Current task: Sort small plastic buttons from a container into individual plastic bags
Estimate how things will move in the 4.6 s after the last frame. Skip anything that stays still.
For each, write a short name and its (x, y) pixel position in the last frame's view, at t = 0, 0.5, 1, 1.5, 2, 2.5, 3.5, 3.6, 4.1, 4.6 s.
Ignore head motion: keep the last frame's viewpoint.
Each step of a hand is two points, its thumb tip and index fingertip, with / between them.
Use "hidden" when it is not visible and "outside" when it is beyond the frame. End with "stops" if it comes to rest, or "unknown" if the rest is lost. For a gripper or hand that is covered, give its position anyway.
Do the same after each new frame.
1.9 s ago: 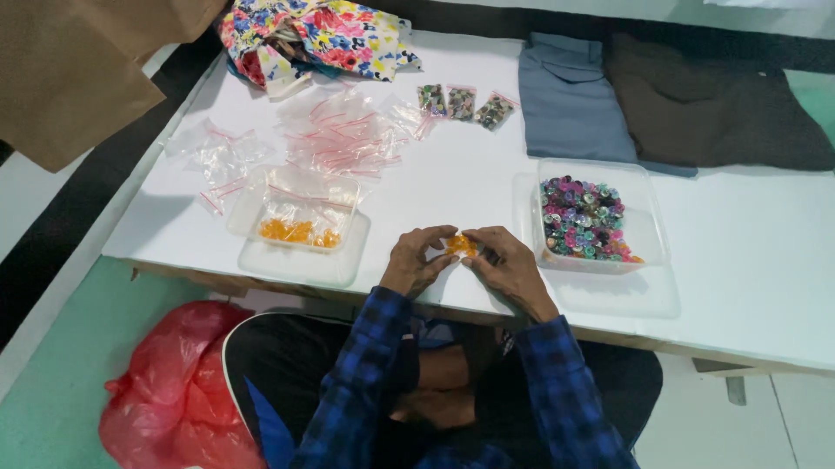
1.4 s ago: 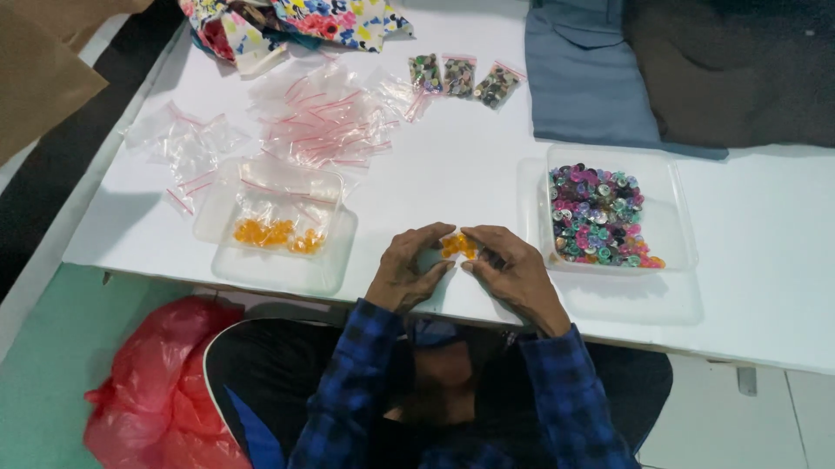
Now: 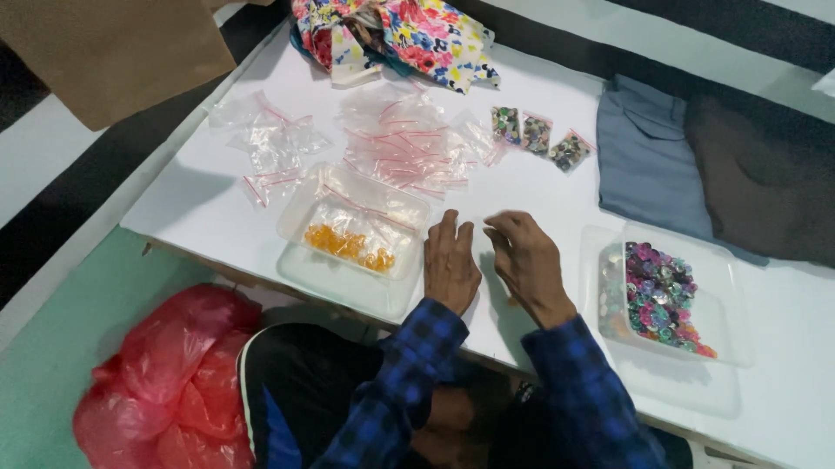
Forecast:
small clear zip bag: (475, 135) (475, 135) (474, 137) (525, 213) (549, 255) (575, 281) (573, 317) (566, 325) (553, 330) (523, 334)
left hand: (463, 241)/(470, 222) (461, 250)/(460, 217) (462, 244)/(462, 224) (525, 258)/(487, 218) (565, 268)/(532, 221) (607, 295)/(609, 293) (568, 336)/(607, 313) (572, 346)/(583, 324) (565, 348)/(570, 326) (545, 321)/(536, 311)
right hand: (487, 229)/(487, 222) (470, 182)/(464, 171) (485, 171)/(474, 160) (566, 211)/(566, 210) (615, 285)/(619, 278) (603, 307)/(605, 300) (620, 336)/(604, 321) (609, 351)/(598, 332) (603, 357)/(581, 341) (568, 332)/(559, 320)

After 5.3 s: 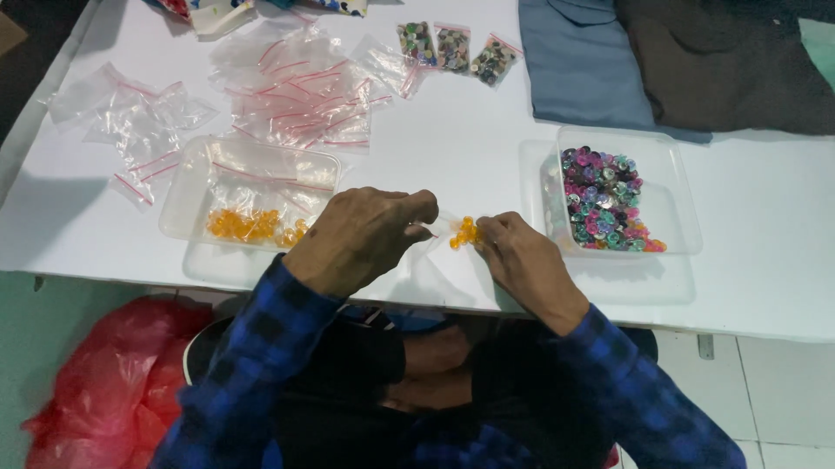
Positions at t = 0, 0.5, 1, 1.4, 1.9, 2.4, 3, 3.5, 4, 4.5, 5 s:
small clear zip bag: (437, 234) (435, 231) (434, 240) (417, 228) (427, 224) (426, 224) (426, 222) (426, 223) (438, 221) (431, 216) (431, 222)
left hand: (421, 230)/(424, 222) (423, 228)/(427, 213) (431, 229)/(433, 213) (408, 219)/(406, 204) (417, 217)/(412, 208) (417, 218)/(415, 207) (414, 216)/(411, 205) (419, 217)/(417, 205) (428, 217)/(425, 203) (418, 210)/(415, 200) (419, 216)/(420, 207)
right hand: (483, 243)/(479, 228) (483, 231)/(485, 227) (468, 218)/(452, 206) (487, 226)/(477, 214) (476, 229)/(463, 220) (488, 214)/(477, 206) (487, 207)/(479, 198) (477, 199)/(475, 186) (473, 207)/(460, 190) (476, 235)/(465, 227) (483, 213)/(475, 200)

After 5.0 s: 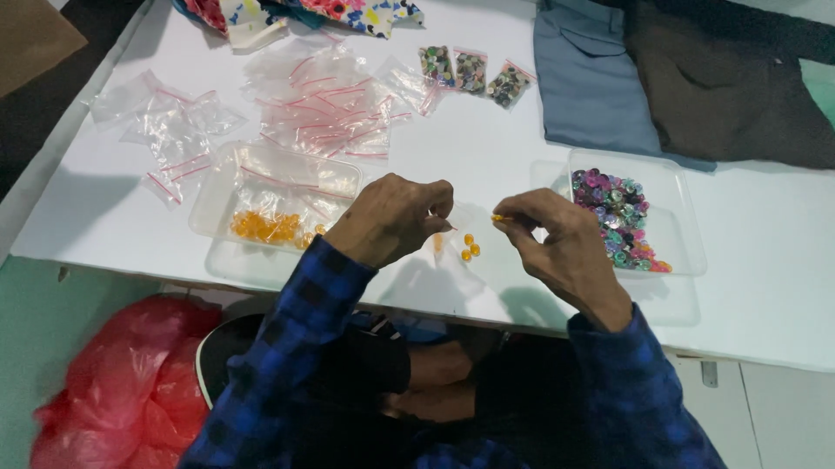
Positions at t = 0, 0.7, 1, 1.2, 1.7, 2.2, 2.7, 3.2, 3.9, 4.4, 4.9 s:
small clear zip bag: (450, 231) (445, 226) (445, 227) (451, 229) (450, 237) (448, 230) (448, 228) (459, 238) (453, 204) (452, 198) (456, 182)
bunch of orange buttons: (470, 246) (433, 239) (434, 240) (439, 241) (443, 246) (439, 242) (437, 242) (453, 248) (448, 220) (447, 218) (440, 195)
left hand: (439, 225)/(440, 216) (433, 220)/(432, 210) (432, 222)/(430, 213) (437, 222)/(435, 213) (445, 228)/(441, 218) (439, 226)/(436, 214) (437, 224)/(433, 215) (451, 231)/(446, 221) (464, 179)/(451, 172) (457, 177)/(444, 164) (446, 196)/(429, 162)
right hand: (500, 224)/(494, 211) (487, 235)/(480, 218) (483, 256)/(465, 246) (484, 247)/(480, 240) (463, 218)/(456, 203) (475, 213)/(466, 198) (475, 247)/(472, 242) (478, 222)/(487, 185) (468, 202)/(473, 156) (470, 172)/(465, 169) (485, 170)/(484, 168)

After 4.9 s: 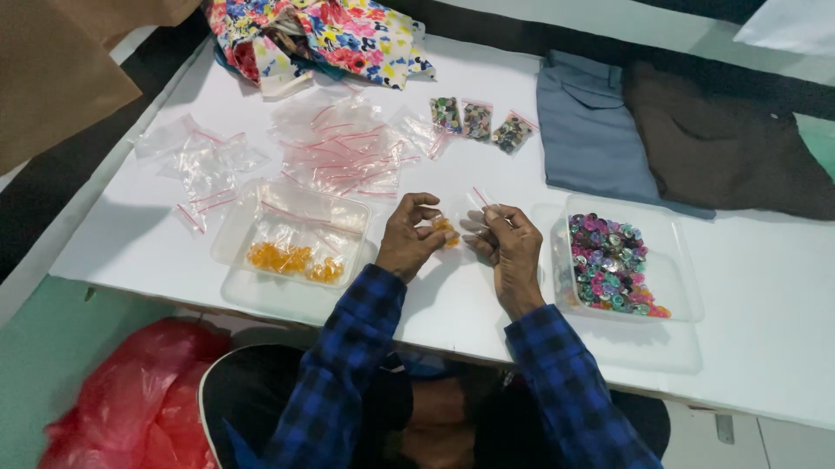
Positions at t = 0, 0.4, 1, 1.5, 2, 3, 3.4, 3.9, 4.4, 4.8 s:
small clear zip bag: (461, 220) (456, 211) (457, 215) (364, 223) (337, 246) (346, 255) stops
bunch of orange buttons: (445, 232) (436, 218) (438, 226) (353, 248) (334, 265) stops
left hand: (452, 233)/(437, 200) (441, 219)/(428, 191) (447, 228)/(432, 206) (342, 240)/(318, 224) (309, 256)/(290, 233) (326, 269)/(329, 263) (338, 259)/(348, 248) (584, 291)/(592, 286) (615, 291)/(622, 281) (605, 283)/(616, 267)
right hand: (488, 210)/(487, 209) (478, 213)/(479, 212) (473, 216)/(475, 213) (378, 208)/(379, 203) (336, 225)/(337, 213) (339, 250)/(340, 244) (346, 240)/(345, 226) (663, 272)/(649, 261) (632, 284)/(636, 279) (639, 276)/(642, 291)

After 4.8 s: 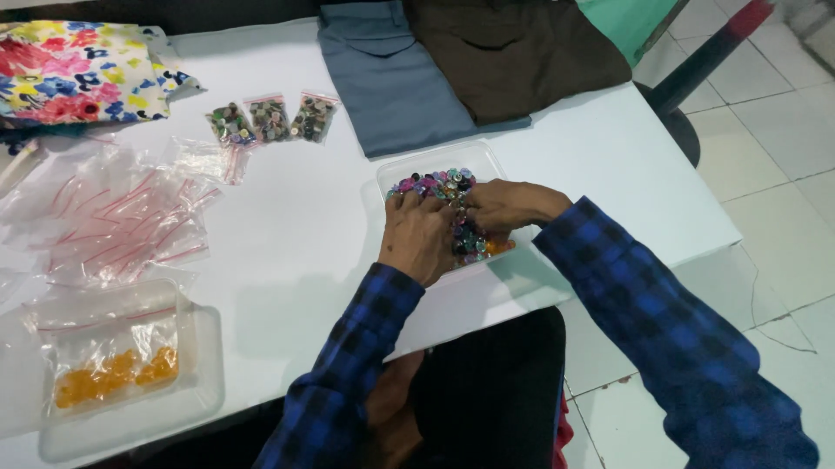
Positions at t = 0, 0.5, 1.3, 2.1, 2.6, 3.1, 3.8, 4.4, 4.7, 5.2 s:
few orange buttons: hidden hidden hidden (452, 206) (447, 207) (452, 195) (448, 199) (375, 231) (280, 284) (312, 287)
left hand: (447, 240)/(451, 220) (447, 232)/(448, 221) (452, 219)/(455, 203) (455, 212)/(461, 199) (449, 214)/(452, 200) (442, 209)/(446, 196) (446, 209)/(445, 197) (374, 236)/(364, 230) (276, 288)/(268, 286) (304, 302)/(296, 287)
right hand: (476, 218)/(487, 228) (470, 220)/(465, 216) (468, 210)/(456, 208) (467, 205)/(456, 186) (473, 194)/(463, 182) (481, 182)/(462, 179) (466, 195)/(460, 179) (402, 239)/(400, 227) (298, 313)/(290, 309) (303, 301)/(303, 277)

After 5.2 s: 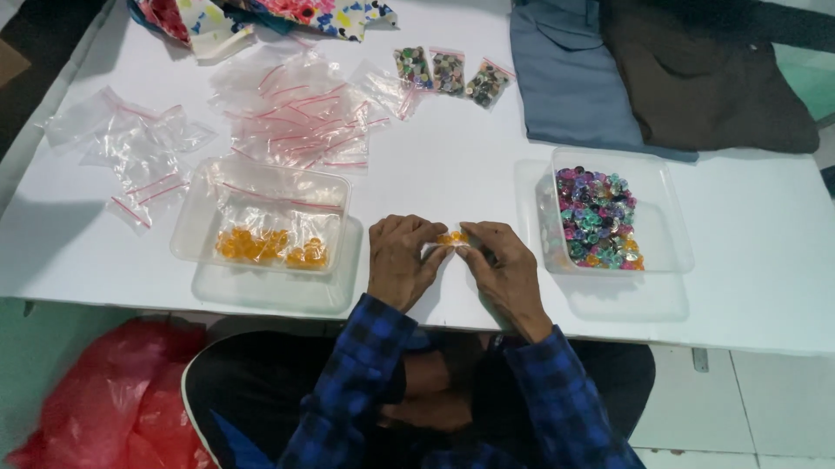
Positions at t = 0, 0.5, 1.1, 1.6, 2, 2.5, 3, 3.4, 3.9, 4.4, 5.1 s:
left hand: (447, 250)/(445, 233) (450, 244)/(450, 230) (518, 234)/(517, 216) (595, 192)/(600, 190) (619, 204)/(629, 190) (605, 197)/(615, 193) (617, 194)/(629, 180) (613, 187)/(622, 178) (607, 180)/(616, 169) (618, 187)/(624, 178) (614, 198)/(618, 191)
right hand: (457, 246)/(463, 225) (462, 245)/(457, 227) (581, 258)/(581, 243) (622, 190)/(613, 176) (637, 196)/(624, 195) (626, 195)/(615, 189) (644, 191)/(633, 186) (638, 185)/(625, 182) (632, 193)/(622, 187) (636, 188)/(622, 183) (625, 214)/(623, 213)

